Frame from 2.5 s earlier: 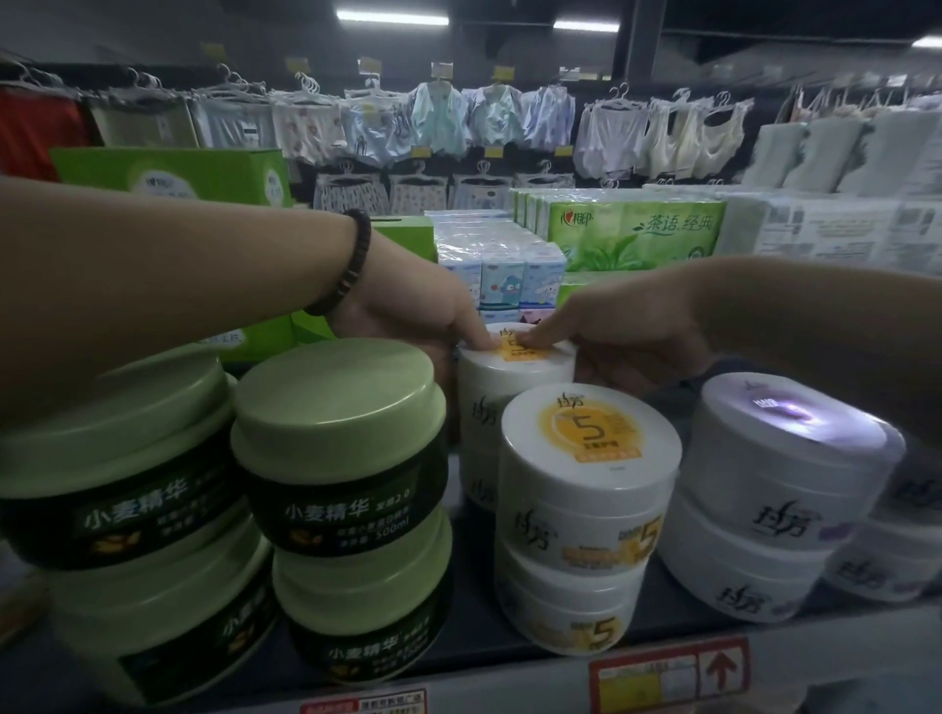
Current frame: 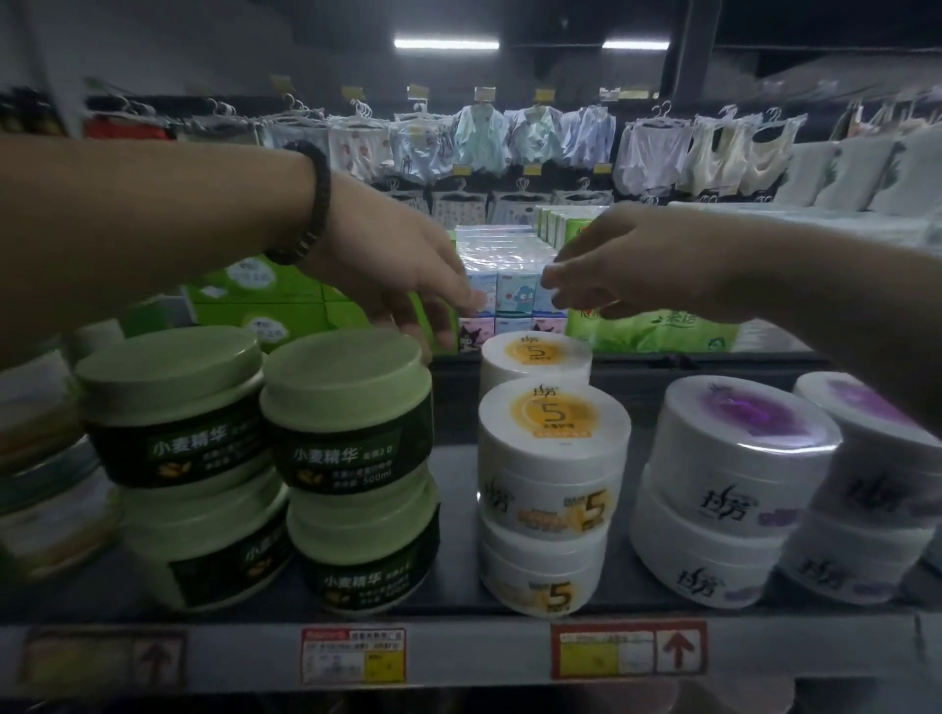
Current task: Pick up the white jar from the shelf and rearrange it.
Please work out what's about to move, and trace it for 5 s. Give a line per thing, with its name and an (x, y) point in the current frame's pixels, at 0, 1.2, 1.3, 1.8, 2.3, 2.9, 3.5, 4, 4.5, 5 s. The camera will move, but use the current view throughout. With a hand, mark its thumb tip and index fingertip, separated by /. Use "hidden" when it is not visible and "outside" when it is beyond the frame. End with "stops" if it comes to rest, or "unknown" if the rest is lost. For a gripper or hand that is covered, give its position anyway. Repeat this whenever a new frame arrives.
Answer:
pale green jar with dark label: (349, 412) (349, 412) (349, 412) (349, 412) (349, 412) (349, 412) (341, 415) (313, 421) (291, 431) (291, 431)
pale green jar with dark label: (365, 548) (365, 548) (365, 548) (365, 548) (365, 548) (365, 548) (352, 548) (340, 552) stops
left hand: (478, 302)/(464, 324) (469, 202)/(468, 237) (432, 198)/(444, 223) (140, 260)/(194, 218) (7, 643)/(78, 510) outside/(216, 515) outside/(284, 541) outside/(300, 525) outside/(243, 541) (299, 659)/(237, 452)
right hand: (544, 274)/(547, 288) (455, 242)/(435, 285) (429, 236)/(412, 281) (336, 324)/(325, 338) (390, 505)/(382, 453) (396, 655)/(340, 579) (393, 692)/(351, 536) (375, 704)/(323, 550) (376, 652)/(392, 510) (379, 565)/(442, 404)

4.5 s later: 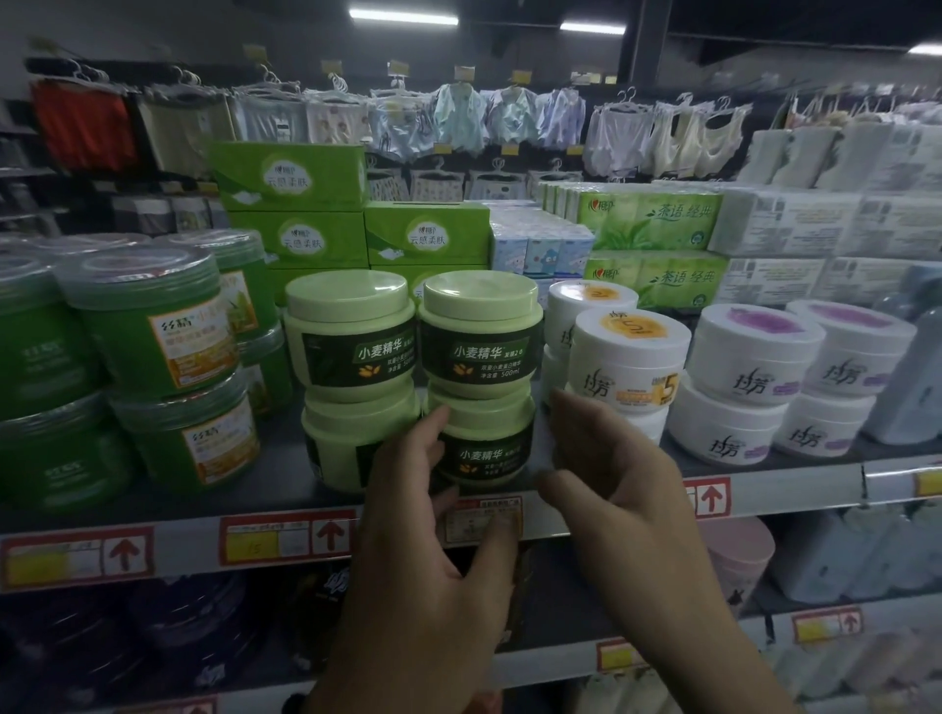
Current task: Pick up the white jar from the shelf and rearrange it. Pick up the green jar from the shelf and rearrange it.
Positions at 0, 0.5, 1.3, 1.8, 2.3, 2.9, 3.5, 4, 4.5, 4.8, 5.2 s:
left hand: (512, 514)/(464, 402) (518, 468)/(450, 343) (524, 461)/(445, 346) (519, 453)/(441, 343) (515, 461)/(444, 349) (441, 436)/(415, 351) (316, 443)/(297, 387) (344, 433)/(295, 366) (365, 419)/(323, 364) (385, 447)/(329, 371) (380, 446)/(328, 371)
right hand: (543, 480)/(543, 388) (546, 420)/(562, 319) (538, 426)/(532, 335) (544, 426)/(531, 336) (551, 432)/(537, 334) (535, 406)/(545, 346) (455, 479)/(455, 448) (408, 519)/(404, 444) (381, 508)/(392, 433) (376, 503)/(395, 435) (373, 495)/(396, 428)

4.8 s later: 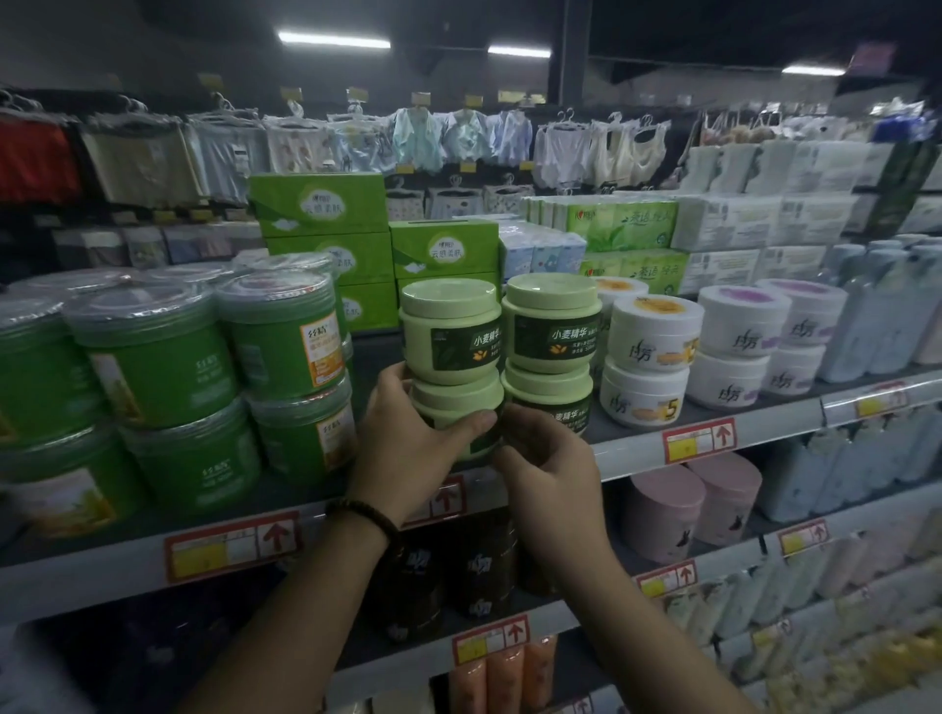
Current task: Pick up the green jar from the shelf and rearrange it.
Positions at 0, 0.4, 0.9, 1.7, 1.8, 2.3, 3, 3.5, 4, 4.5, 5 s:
right hand: (503, 457)/(496, 407) (491, 454)/(495, 402) (489, 461)/(492, 405) (496, 464)/(500, 410) (495, 463)/(492, 411) (486, 462)/(491, 407) (487, 477)/(506, 412) (493, 487)/(503, 415) (490, 490)/(506, 416) stops

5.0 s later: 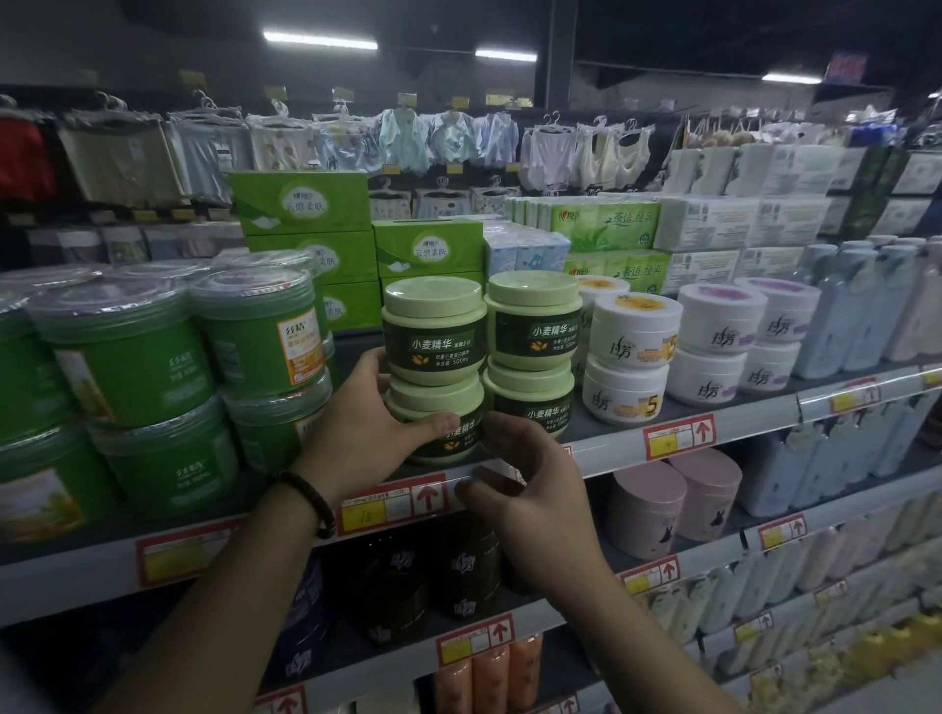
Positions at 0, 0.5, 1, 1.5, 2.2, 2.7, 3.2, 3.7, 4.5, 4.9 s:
left hand: (460, 421)/(411, 351) (431, 354)/(411, 334) (441, 380)/(407, 332) (471, 426)/(424, 361) (461, 429)/(430, 363) (456, 402)/(432, 359) (401, 335)/(412, 316) (399, 351)/(414, 322) (412, 371)/(398, 325) (417, 384)/(393, 327)
right hand: (466, 485)/(491, 418) (516, 407)/(502, 362) (500, 414)/(485, 353) (494, 450)/(476, 390) (490, 463)/(482, 399) (499, 457)/(485, 397) (493, 405)/(501, 338) (490, 404)/(491, 336) (497, 409)/(490, 342) (498, 412)/(491, 342)

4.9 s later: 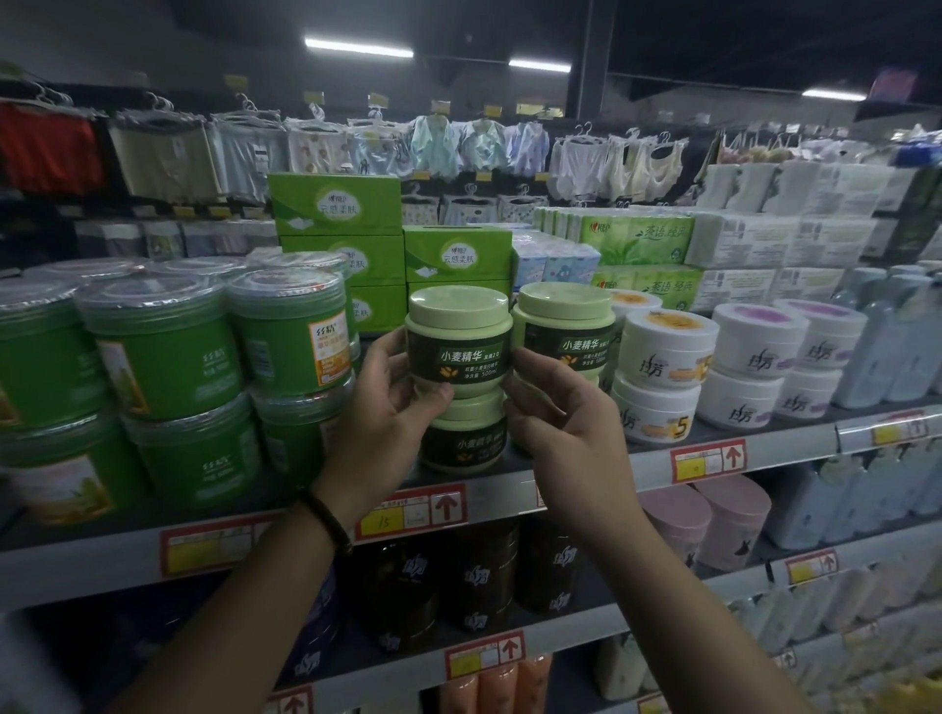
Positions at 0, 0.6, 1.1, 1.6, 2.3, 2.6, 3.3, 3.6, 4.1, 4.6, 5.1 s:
green jar with clear lid and orange label: (291, 331) (291, 331) (291, 331) (291, 331) (291, 331) (291, 331) (292, 333) (289, 333) (280, 333) (277, 332) (267, 332)
left hand: (443, 392)/(421, 333) (446, 390)/(419, 332) (432, 400)/(395, 332) (350, 457)/(330, 389) (298, 504)/(250, 412) (309, 489)/(260, 397) (310, 485)/(255, 393) (308, 495)/(262, 399) (306, 508)/(272, 391) (305, 489)/(274, 401) (319, 486)/(258, 401)
right hand: (524, 425)/(519, 353) (521, 424)/(518, 355) (480, 413)/(488, 363) (371, 446)/(373, 400) (339, 454)/(357, 396) (359, 453)/(370, 388) (338, 448)/(318, 392) (340, 449)/(314, 391) (325, 440)/(306, 388) (319, 441)/(302, 389) (329, 450)/(303, 396)

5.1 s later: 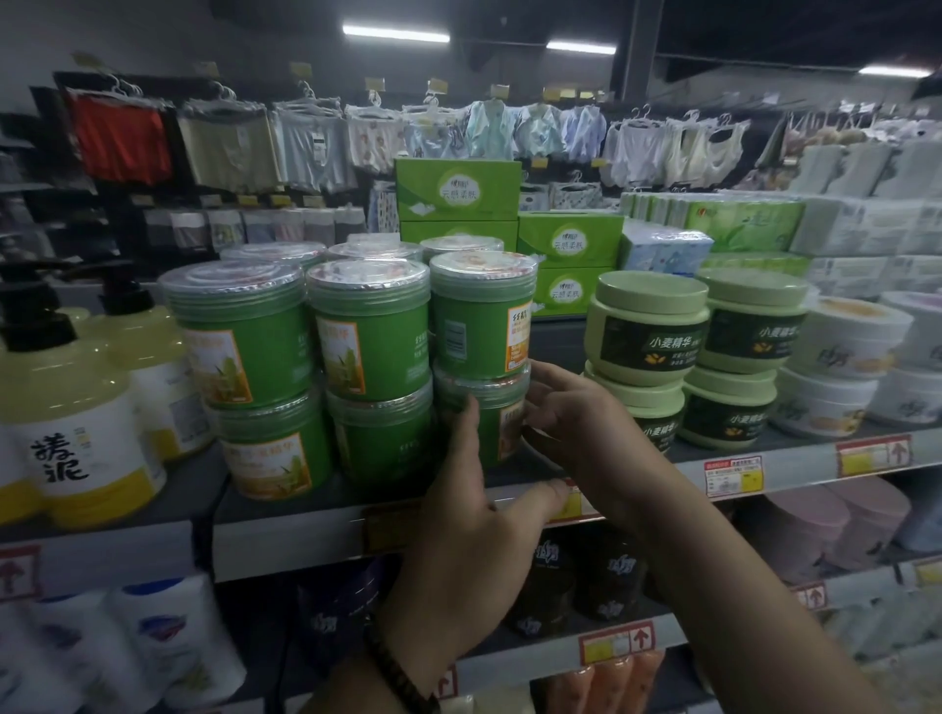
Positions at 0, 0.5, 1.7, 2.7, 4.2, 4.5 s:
left hand: (576, 470)/(530, 383) (535, 482)/(531, 400) (528, 477)/(519, 378) (528, 487)/(517, 397) (520, 499)/(497, 398) (509, 476)/(457, 360)
right hand: (537, 435)/(486, 380) (532, 431)/(487, 379) (532, 456)/(494, 379) (566, 346)/(500, 358) (559, 350)/(506, 354) (521, 404)/(526, 347)

